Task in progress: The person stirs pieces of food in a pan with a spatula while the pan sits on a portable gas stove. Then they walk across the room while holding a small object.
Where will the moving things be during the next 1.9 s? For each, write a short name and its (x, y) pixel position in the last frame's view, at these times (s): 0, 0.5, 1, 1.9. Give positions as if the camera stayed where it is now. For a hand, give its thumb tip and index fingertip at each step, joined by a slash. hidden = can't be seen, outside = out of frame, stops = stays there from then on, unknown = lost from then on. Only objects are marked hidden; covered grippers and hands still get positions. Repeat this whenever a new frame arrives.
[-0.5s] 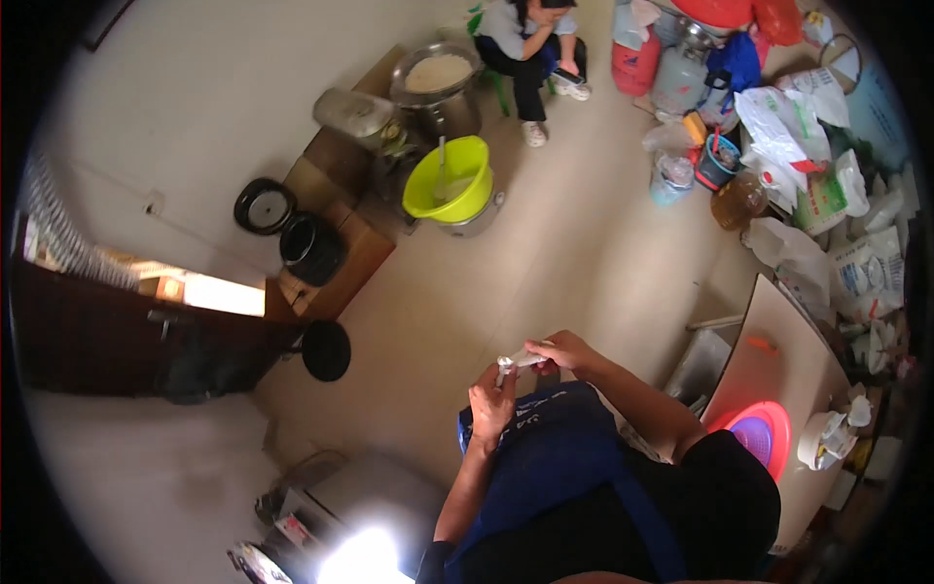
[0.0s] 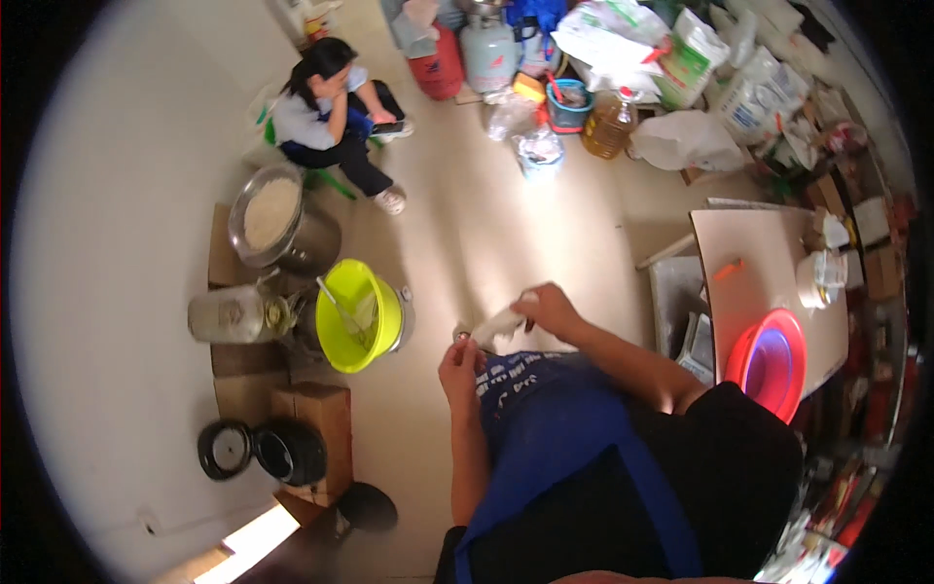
crumpled white tissue: (496, 324) (452, 219) (443, 106) (402, 15)
left hand: (469, 342)/(474, 342) (458, 217)/(461, 211) (444, 113)/(445, 114) (401, 14)/(407, 18)
right hand: (512, 307)/(515, 316) (457, 207)/(451, 211) (451, 90)/(446, 95) (407, 5)/(401, 16)

